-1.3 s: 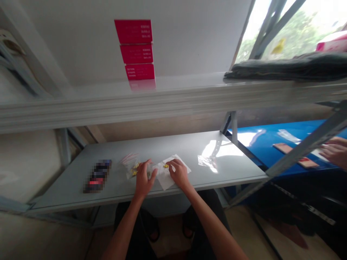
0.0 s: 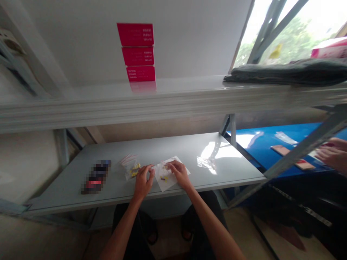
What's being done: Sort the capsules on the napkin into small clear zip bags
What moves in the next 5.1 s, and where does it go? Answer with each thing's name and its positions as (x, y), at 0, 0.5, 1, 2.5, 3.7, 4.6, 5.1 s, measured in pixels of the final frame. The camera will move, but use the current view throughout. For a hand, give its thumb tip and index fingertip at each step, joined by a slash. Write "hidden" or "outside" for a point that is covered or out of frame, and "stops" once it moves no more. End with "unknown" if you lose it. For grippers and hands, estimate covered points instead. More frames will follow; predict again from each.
small clear zip bag: (162, 173) (162, 180) (160, 182) (160, 184) (158, 183) (142, 174) hidden
left hand: (154, 170)/(155, 166) (156, 171)/(158, 172) (157, 175)/(156, 180) (158, 175)/(158, 177) (156, 174)/(155, 177) (142, 167)/(141, 169) (139, 173)/(141, 164)
right hand: (168, 164)/(166, 167) (164, 169)/(165, 173) (164, 176)/(166, 179) (162, 176)/(160, 179) (161, 174)/(160, 175) (168, 166)/(165, 172) (202, 160)/(200, 161)

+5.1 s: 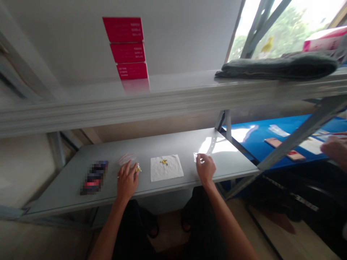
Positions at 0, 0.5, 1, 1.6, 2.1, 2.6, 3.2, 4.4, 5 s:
small clear zip bag: (199, 157) (201, 155) (159, 168) (158, 170) (157, 171) stops
left hand: (137, 171)/(138, 163) (139, 173)/(141, 167) (157, 169)/(157, 169) (165, 178)/(158, 161) (164, 176)/(159, 163) (158, 172)/(155, 162) (162, 174)/(159, 162) (163, 175)/(160, 163) (161, 173)/(156, 162)
right hand: (198, 155)/(196, 157) (199, 153)/(202, 150) (162, 170)/(164, 161) (162, 170)/(161, 167) (163, 170)/(159, 169) (169, 162)/(167, 161) (161, 169)/(159, 170) (161, 169)/(159, 169) (161, 167)/(156, 167)

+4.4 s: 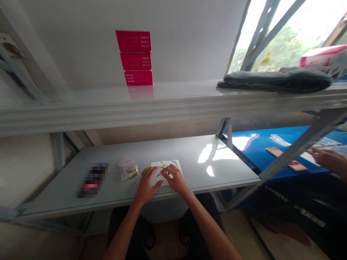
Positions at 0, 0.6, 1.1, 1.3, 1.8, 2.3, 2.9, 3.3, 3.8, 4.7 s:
left hand: (162, 180)/(160, 168) (161, 178)/(156, 167) (155, 174)/(149, 167) (160, 177)/(154, 168) stops
right hand: (161, 173)/(159, 174) (161, 172)/(156, 171) (165, 164)/(160, 165) (169, 170)/(168, 170) (160, 172)/(158, 172) (166, 169)/(164, 167) (161, 170)/(160, 170) (165, 166)/(161, 165) (161, 168)/(159, 169) (162, 169)/(160, 169)

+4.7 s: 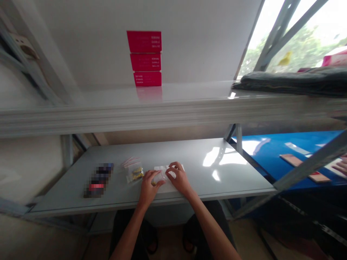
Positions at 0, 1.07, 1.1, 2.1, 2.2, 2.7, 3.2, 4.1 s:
small clear zip bag: (159, 178) (159, 177) (159, 176) (164, 187) (162, 189) stops
left hand: (164, 179)/(161, 171) (165, 180)/(162, 171) (165, 180)/(162, 171) (158, 176)/(161, 177) (159, 177)/(159, 178) (161, 177)/(161, 179) stops
right hand: (168, 173)/(166, 173) (165, 173)/(164, 174) (164, 173)/(163, 175) (166, 177)/(168, 180) (165, 178)/(166, 180) (165, 180)/(163, 183) stops

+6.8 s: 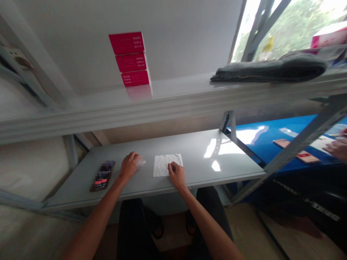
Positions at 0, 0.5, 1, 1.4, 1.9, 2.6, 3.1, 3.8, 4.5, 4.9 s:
small clear zip bag: hidden hidden (135, 173) (164, 187) (165, 186) (157, 167) (153, 172) (155, 172) stops
pile of zip bags with capsules: (137, 162) (135, 169) (132, 163) stops
left hand: (137, 161)/(141, 159) (135, 176)/(137, 173) (134, 166)/(132, 166) (160, 168)/(158, 168) (159, 172)/(163, 171) (143, 167)/(146, 163) (153, 166)/(154, 164) (152, 168)/(153, 164) (155, 171)/(158, 168) (155, 171)/(157, 172)
right hand: (169, 164)/(170, 171) (169, 164)/(170, 171) (167, 164)/(169, 172) (161, 168)/(161, 167) (161, 181)/(163, 178) (159, 165)/(156, 163) (157, 167)/(158, 169) (156, 164)/(158, 169) (157, 167)/(158, 170) (157, 168)/(156, 173)

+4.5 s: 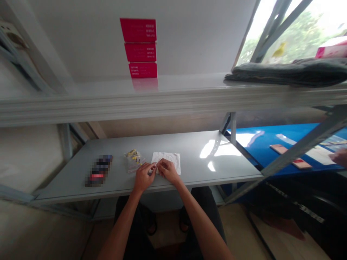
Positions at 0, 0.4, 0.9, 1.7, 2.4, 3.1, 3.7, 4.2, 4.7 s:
small clear zip bag: (156, 170) (155, 171) (156, 168) (159, 159) (161, 159) (165, 156) (170, 152) (175, 150) (192, 152)
left hand: (155, 168)/(158, 166) (155, 168)/(157, 169) (154, 168)/(155, 166) (154, 156)/(154, 152) (157, 157)/(155, 155) (159, 160)/(159, 158) (162, 174)/(162, 174) (165, 164)/(165, 164) (148, 166)/(149, 166)
right hand: (157, 165)/(158, 168) (157, 166)/(156, 171) (161, 165)/(160, 168) (167, 157)/(165, 156) (168, 156)/(167, 157) (171, 153)/(169, 155) (175, 152)/(173, 154) (180, 149)/(178, 151) (196, 152)/(197, 152)

